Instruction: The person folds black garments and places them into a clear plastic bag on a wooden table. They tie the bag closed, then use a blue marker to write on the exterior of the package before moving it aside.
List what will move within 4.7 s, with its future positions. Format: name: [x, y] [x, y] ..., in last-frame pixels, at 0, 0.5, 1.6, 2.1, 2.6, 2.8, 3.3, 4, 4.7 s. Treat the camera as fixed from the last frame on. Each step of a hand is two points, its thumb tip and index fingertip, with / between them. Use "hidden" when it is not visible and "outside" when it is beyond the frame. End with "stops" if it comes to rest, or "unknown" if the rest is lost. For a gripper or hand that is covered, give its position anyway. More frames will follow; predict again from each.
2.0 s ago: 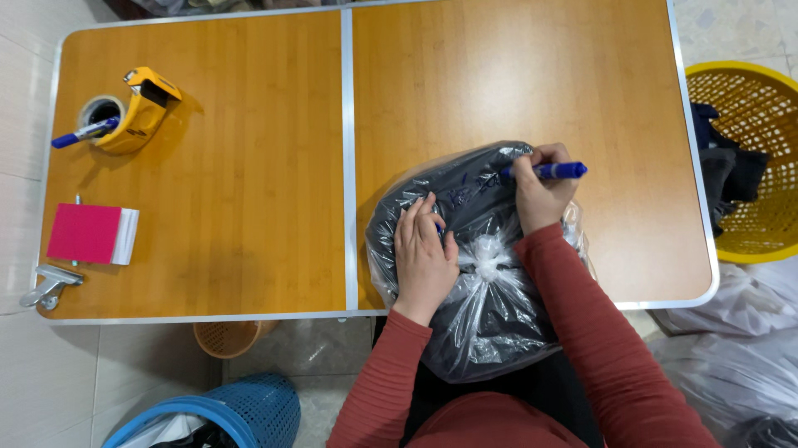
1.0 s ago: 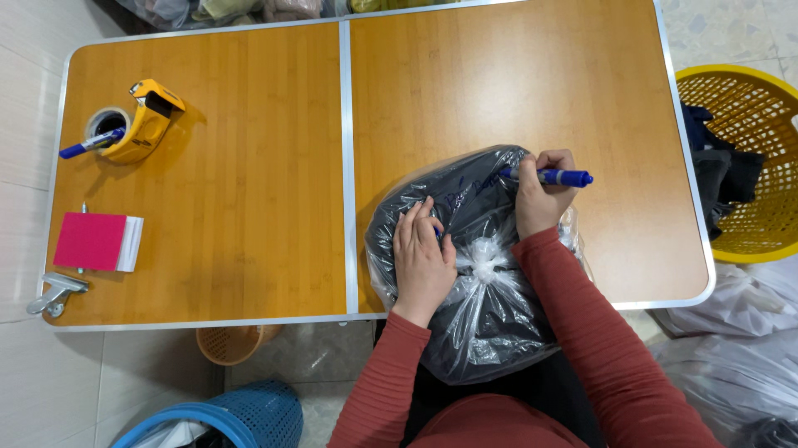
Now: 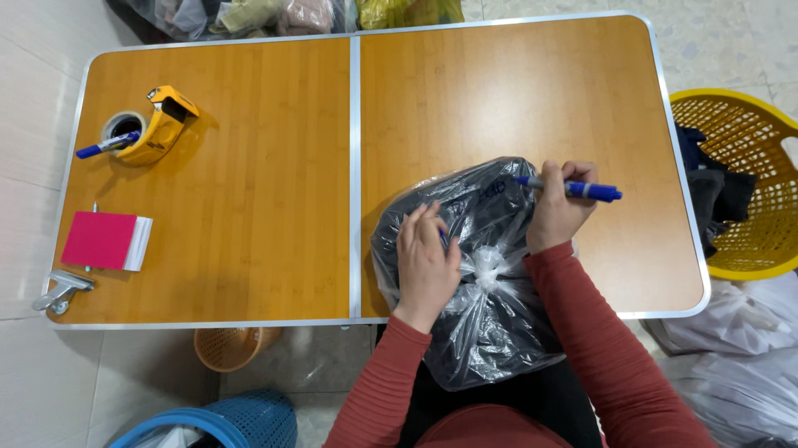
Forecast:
blue marker: [569, 188] [543, 169] [530, 180] [581, 189] [590, 259] [580, 282] [574, 306] [502, 221] [151, 193]
blue marker cap: [444, 235] [510, 243] [509, 245] [514, 251] [491, 297] [508, 325] [540, 373] hidden hidden
left hand: [456, 239]/[446, 231] [511, 251]/[508, 240] [510, 252]/[507, 243] [523, 257]/[515, 246] [512, 308]/[494, 277] [522, 334]/[517, 316] [548, 382]/[542, 363] [468, 344]/[460, 345] [171, 201]/[158, 221]
right hand: [550, 161]/[563, 174] [522, 147]/[535, 159] [508, 160]/[517, 169] [561, 168]/[584, 179] [597, 277]/[619, 267] [589, 314]/[614, 304] [572, 347]/[593, 336] [484, 296]/[484, 259] [410, 304]/[399, 293]

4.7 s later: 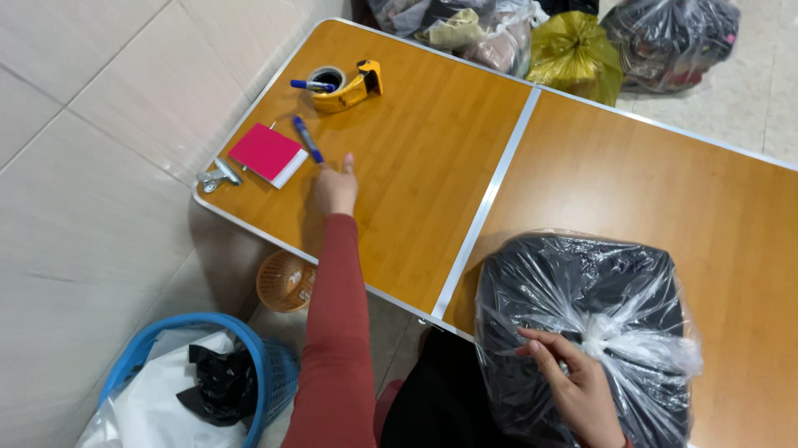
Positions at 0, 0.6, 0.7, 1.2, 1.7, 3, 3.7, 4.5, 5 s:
clear plastic bag of black garments: [583, 339] [582, 323] [587, 332] [581, 332] [577, 327] [582, 328] [581, 335] [608, 315] [682, 319]
blue marker: [308, 141] [272, 119] [272, 119] [272, 119] [272, 119] [272, 119] [272, 119] hidden hidden
left hand: [353, 156]/[328, 166] [519, 297]/[511, 273] [560, 332]/[552, 295] [599, 387]/[607, 351] [586, 375]/[574, 328] [599, 374]/[597, 329] [596, 365]/[589, 323] [633, 322]/[639, 284] [696, 345]/[695, 297]
right hand: [534, 346]/[523, 331] [596, 361]/[611, 337] [601, 373]/[640, 341] [603, 382]/[642, 347] [603, 377]/[634, 353] [619, 366]/[660, 341] [618, 356]/[651, 327] [646, 323]/[689, 293] [793, 352]/outside

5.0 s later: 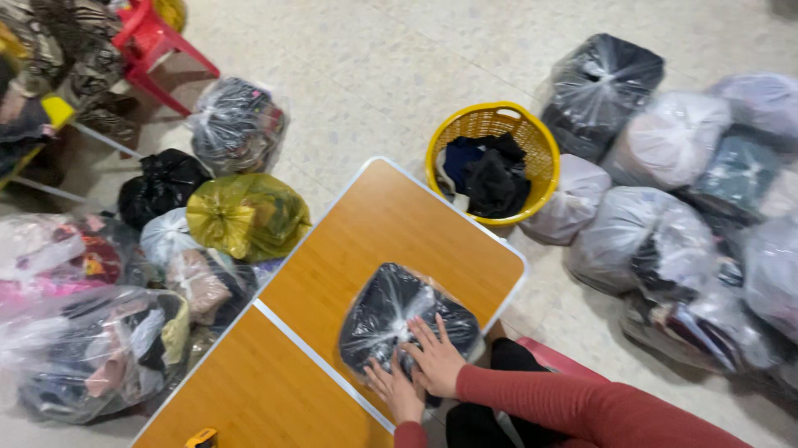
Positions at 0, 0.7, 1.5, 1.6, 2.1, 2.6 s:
clear plastic bag of black garments: [407, 330] [353, 346] [524, 256] [565, 236] [690, 170] [722, 132]
left hand: [414, 363]/[392, 347] [366, 342]/[344, 333] [517, 260]/[505, 254] [552, 239]/[539, 231] [666, 174]/[659, 164] [726, 135]/[729, 124]
right hand: [414, 371]/[403, 341] [476, 351]/[468, 333] [610, 270]/[609, 232] [641, 257]/[645, 218] [716, 209]/[735, 179] [759, 243]/outside

